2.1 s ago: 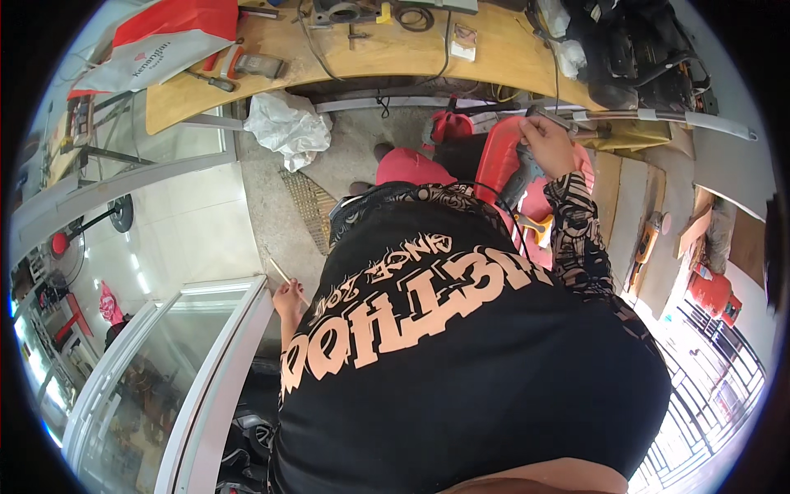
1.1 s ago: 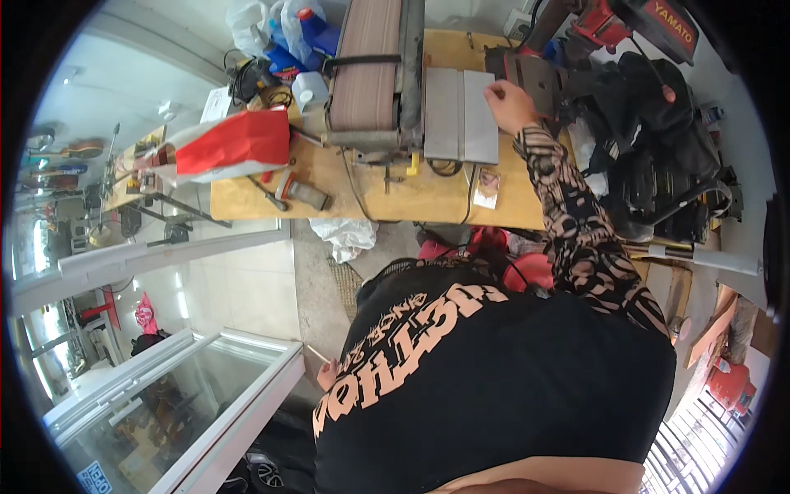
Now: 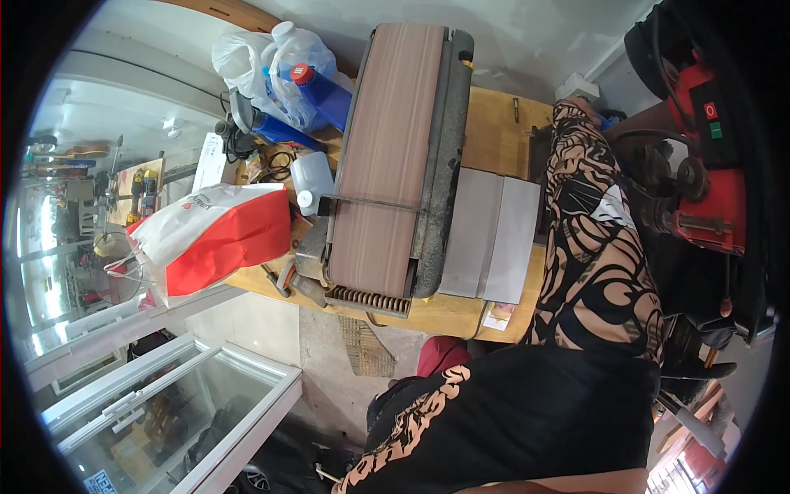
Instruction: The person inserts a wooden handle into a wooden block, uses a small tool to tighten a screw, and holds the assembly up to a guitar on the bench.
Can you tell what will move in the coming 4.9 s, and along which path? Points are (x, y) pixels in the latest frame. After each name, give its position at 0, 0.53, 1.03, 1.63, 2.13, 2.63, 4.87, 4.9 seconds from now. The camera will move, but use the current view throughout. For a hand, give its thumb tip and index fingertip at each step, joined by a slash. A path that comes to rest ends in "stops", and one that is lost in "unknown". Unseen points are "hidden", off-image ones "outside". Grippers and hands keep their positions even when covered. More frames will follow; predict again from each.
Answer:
short pale wooden dowel handle: (328, 475) (338, 464) (342, 455) (277, 426) (220, 437) (176, 382) (95, 272) (94, 270)
left hand: (343, 441)/(348, 448) (347, 458)/(353, 463) (344, 451)/(351, 458) (279, 429)/(282, 423) (220, 440)/(216, 429) (170, 385)/(171, 380) (94, 288)/(94, 287) (93, 288)/(93, 287)
right hand: (570, 72)/(579, 80) (468, 119)/(472, 118) (468, 122)/(471, 121) (561, 118)/(567, 121) (287, 377)/(282, 368) (184, 379)/(188, 377) (93, 267)/(94, 265) (92, 264)/(93, 262)

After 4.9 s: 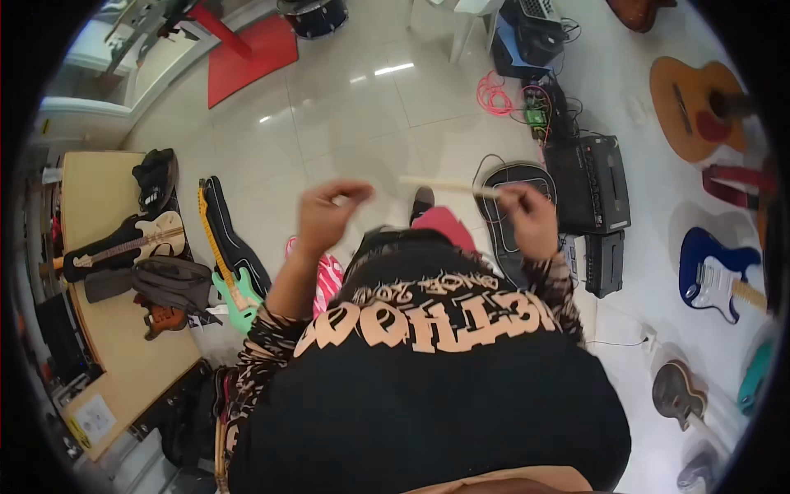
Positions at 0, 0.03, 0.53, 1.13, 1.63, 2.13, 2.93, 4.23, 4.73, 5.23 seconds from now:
short pale wooden dowel handle: (454, 186) (453, 163) outside outside outside outside hidden hidden hidden hidden
left hand: (366, 208)/(366, 194) (347, 174)/(346, 160) (342, 3)/outside outside outside outside outside outside unknown
right hand: (500, 207)/(498, 199) (502, 173)/(500, 166) outside outside outside outside unknown

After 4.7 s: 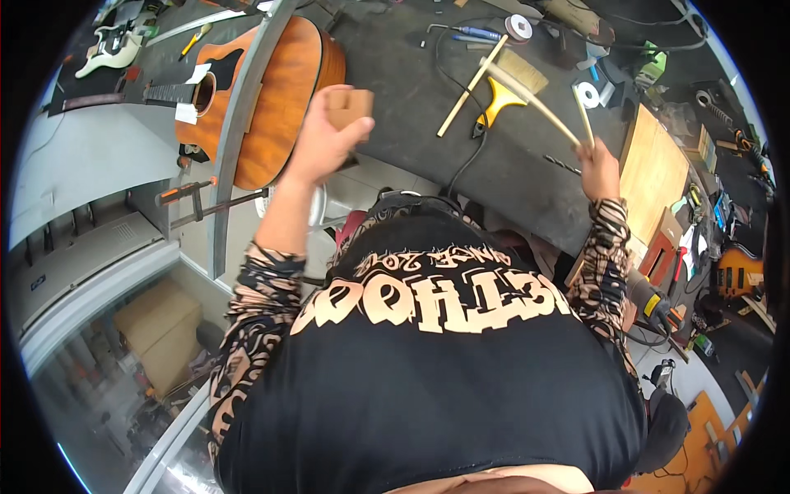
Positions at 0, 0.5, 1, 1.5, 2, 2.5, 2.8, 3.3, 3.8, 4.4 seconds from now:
short pale wooden dowel handle: (584, 119) (443, 184) (325, 217) (320, 232) (362, 220) (369, 214) (372, 211) (378, 206) (371, 203) (381, 197)
notched brown wooden block: (349, 110) (276, 179) (215, 214) (228, 228) (262, 219) (342, 236) (341, 234) (296, 224) (229, 244) (227, 256)
left hand: (362, 124)/(348, 99) (286, 123)/(331, 98) (256, 150)/(281, 123) (250, 176)/(277, 150) (287, 247)/(266, 162) (341, 268)/(300, 208) (338, 270)/(297, 209) (315, 263)/(270, 194) (300, 247)/(259, 179) (308, 247)/(259, 186)
right hand: (576, 155)/(576, 155) (499, 209)/(503, 201) (375, 248)/(368, 236) (358, 250)/(346, 237) (378, 228)/(379, 215) (386, 226)/(371, 209) (380, 223)/(365, 205) (397, 205)/(377, 195) (404, 212)/(405, 185) (437, 189)/(430, 174)

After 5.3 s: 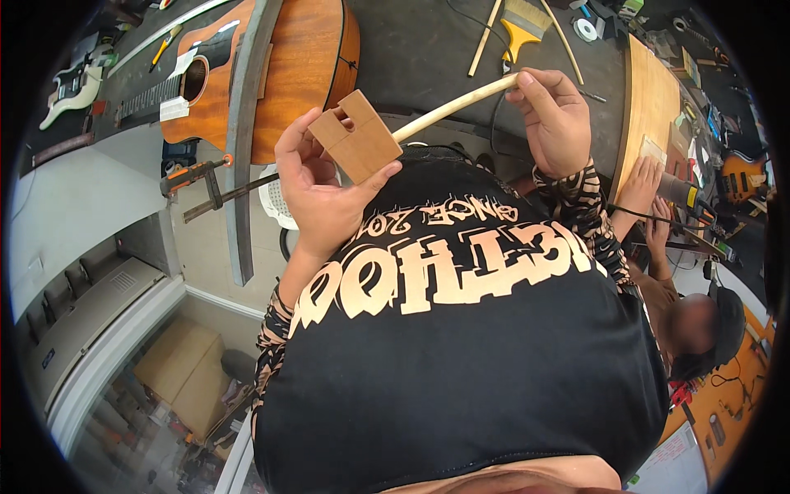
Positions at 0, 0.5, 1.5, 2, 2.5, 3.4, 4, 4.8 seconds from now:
short pale wooden dowel handle: (456, 105) (456, 116) (454, 107) (464, 106) (470, 100) (445, 93) (425, 89) (394, 30)
notched brown wooden block: (355, 137) (353, 148) (353, 137) (366, 131) (361, 133) (367, 137) (324, 112) (238, 73)
left hand: (399, 168)/(319, 109) (397, 178)/(313, 121) (396, 168)/(311, 111) (408, 164)/(329, 102) (402, 165)/(317, 107) (409, 172)/(325, 108) (361, 146)/(296, 84) (293, 96)/(191, 48)
right hand: (527, 79)/(519, 70) (533, 90)/(525, 80) (527, 85)/(519, 76) (536, 85)/(529, 77) (549, 75)/(542, 66) unknown

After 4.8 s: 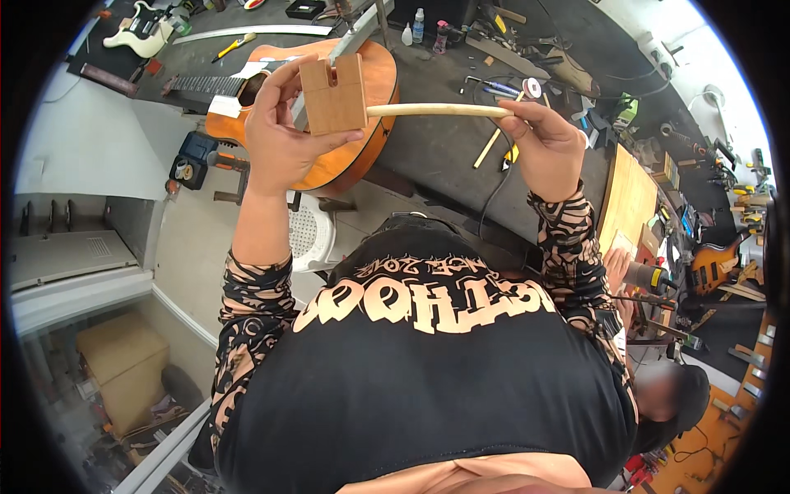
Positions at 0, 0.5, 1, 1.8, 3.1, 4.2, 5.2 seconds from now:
short pale wooden dowel handle: (441, 110) (474, 127) (510, 144) (493, 178) (456, 193) (419, 57) (436, 70)
notched brown wooden block: (333, 95) (385, 115) (341, 119) (367, 123) (369, 135) (310, 61) (338, 62)
left hand: (361, 131)/(311, 58) (394, 148)/(358, 72) (366, 157)/(317, 80) (382, 176)/(348, 76) (372, 187)/(362, 87) (340, 92)/(287, 29) (364, 96)/(313, 30)
right hand: (500, 118)/(502, 103) (524, 133)/(523, 121) (578, 166)/(576, 158) (571, 210)/(583, 195) (500, 234)/(513, 214) (498, 192)/(501, 171) (505, 76)/(488, 63)

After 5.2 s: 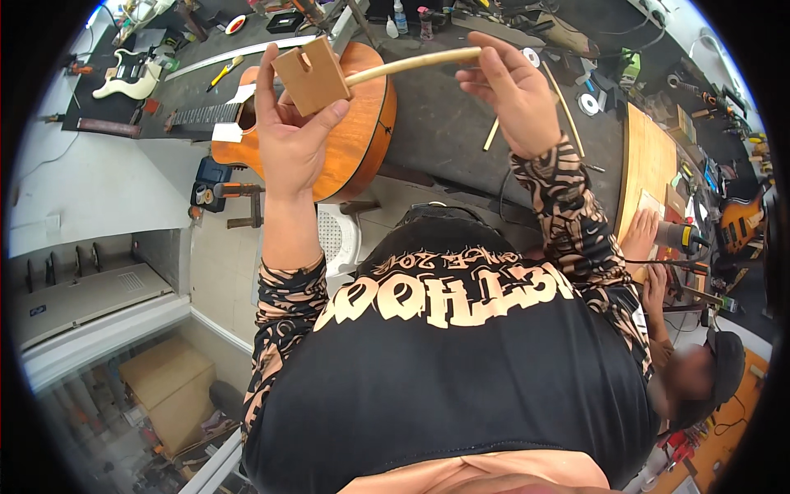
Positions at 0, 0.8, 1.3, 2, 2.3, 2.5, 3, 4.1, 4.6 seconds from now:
short pale wooden dowel handle: (413, 62) (440, 76) (445, 76) (454, 85) (456, 85) (457, 84) (464, 81) (557, 97) (525, 161)
notched brown wooden block: (312, 75) (334, 92) (339, 87) (359, 89) (359, 86) (361, 86) (368, 78) (307, 115) (381, 187)
left hand: (345, 103)/(281, 50) (375, 110)/(292, 62) (376, 100)/(309, 57) (399, 107)/(329, 57) (397, 107)/(328, 56) (402, 105)/(331, 53) (409, 96)/(343, 45) (335, 125)/(284, 93) (382, 183)/(383, 173)
right hand: (487, 53)/(469, 43) (508, 51)/(483, 57) (514, 58)/(492, 62) (518, 70)/(496, 79) (522, 70)/(500, 76) (523, 70)/(501, 75) (528, 69)/(503, 72) (608, 117)/(597, 116) (530, 186)/(534, 179)

